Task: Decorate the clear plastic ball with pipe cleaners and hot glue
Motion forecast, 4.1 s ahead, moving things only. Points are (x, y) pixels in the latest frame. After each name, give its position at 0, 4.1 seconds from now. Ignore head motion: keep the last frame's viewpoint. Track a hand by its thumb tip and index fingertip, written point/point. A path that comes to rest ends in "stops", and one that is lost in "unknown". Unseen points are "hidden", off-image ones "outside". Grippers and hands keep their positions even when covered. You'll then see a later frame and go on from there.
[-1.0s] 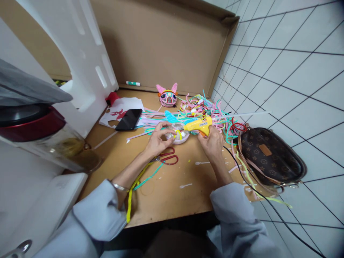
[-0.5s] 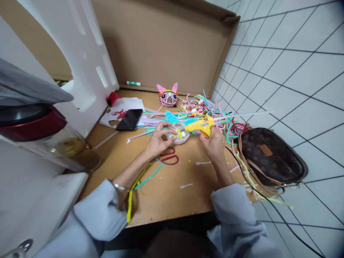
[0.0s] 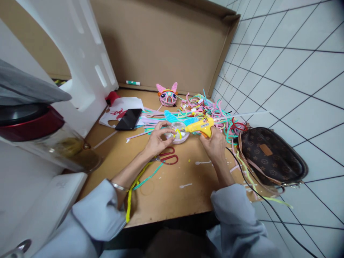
yellow hot glue gun: (202, 125) (214, 158)
right hand: (202, 135)/(205, 132) (182, 132)/(199, 116)

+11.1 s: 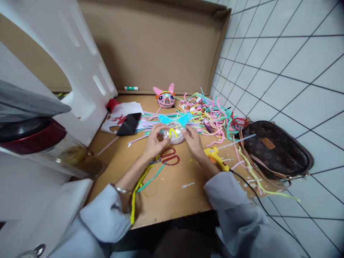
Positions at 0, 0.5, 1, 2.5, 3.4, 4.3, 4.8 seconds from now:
left hand: (169, 138)/(169, 130) (172, 139)/(174, 132) stops
right hand: (182, 129)/(182, 126) (184, 129)/(183, 127) (182, 129)/(182, 130) (178, 133)/(189, 123) (179, 132)/(191, 123) (179, 129)/(190, 122) (175, 134)/(192, 119)

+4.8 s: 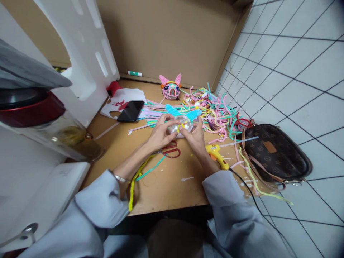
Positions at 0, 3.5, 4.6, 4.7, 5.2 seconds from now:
clear plastic ball with blue ears and yellow trim: (180, 127) (177, 125) (157, 109) (158, 109) (165, 115)
red-handled scissors: (168, 150) (168, 150) (179, 151) (182, 153) (177, 149)
left hand: (178, 133)/(180, 124) (178, 125)/(175, 124) (153, 104)/(152, 103) (154, 104)/(153, 103) (164, 113)/(162, 111)
right hand: (179, 127)/(197, 114) (180, 126)/(191, 112) (180, 159)/(176, 143) (178, 158)/(176, 142) (169, 145)/(176, 137)

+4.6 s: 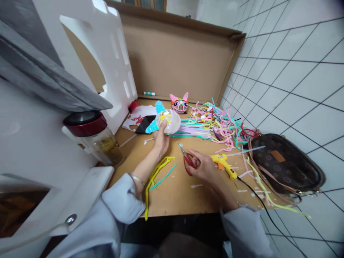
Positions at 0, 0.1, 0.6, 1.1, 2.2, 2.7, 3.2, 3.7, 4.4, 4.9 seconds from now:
clear plastic ball with blue ears and yellow trim: (169, 122) (170, 122) (176, 127) (179, 129) (182, 131) (182, 130) (182, 130) (183, 131) (180, 129) (179, 131)
red-handled scissors: (189, 158) (191, 159) (186, 155) (185, 152) (186, 150) (186, 149) (187, 150) (187, 150) (189, 153) (188, 173)
left hand: (166, 119)/(165, 117) (168, 119)/(166, 118) (176, 125)/(174, 124) (178, 128)/(177, 129) (182, 131)/(181, 133) (182, 131)/(182, 133) (182, 131)/(181, 134) (183, 131)/(182, 133) (180, 129)/(178, 128) (179, 132)/(174, 128)
right hand: (189, 166)/(185, 151) (188, 165)/(186, 151) (180, 152)/(185, 146) (182, 149)/(184, 142) (183, 146)/(183, 145) (184, 146)/(182, 145) (182, 145)/(182, 146) (183, 145)/(182, 147) (184, 148)/(189, 144) (189, 176)/(189, 173)

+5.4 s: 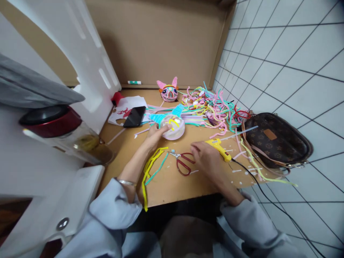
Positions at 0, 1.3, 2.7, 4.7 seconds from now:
clear plastic ball with blue ears and yellow trim: hidden (172, 121) hidden (173, 130)
yellow hot glue gun: (217, 145) (202, 122) (200, 122) (218, 146)
right hand: (192, 148)/(189, 150) (200, 129)/(210, 124) (199, 130)/(207, 123) (175, 131)/(186, 110)

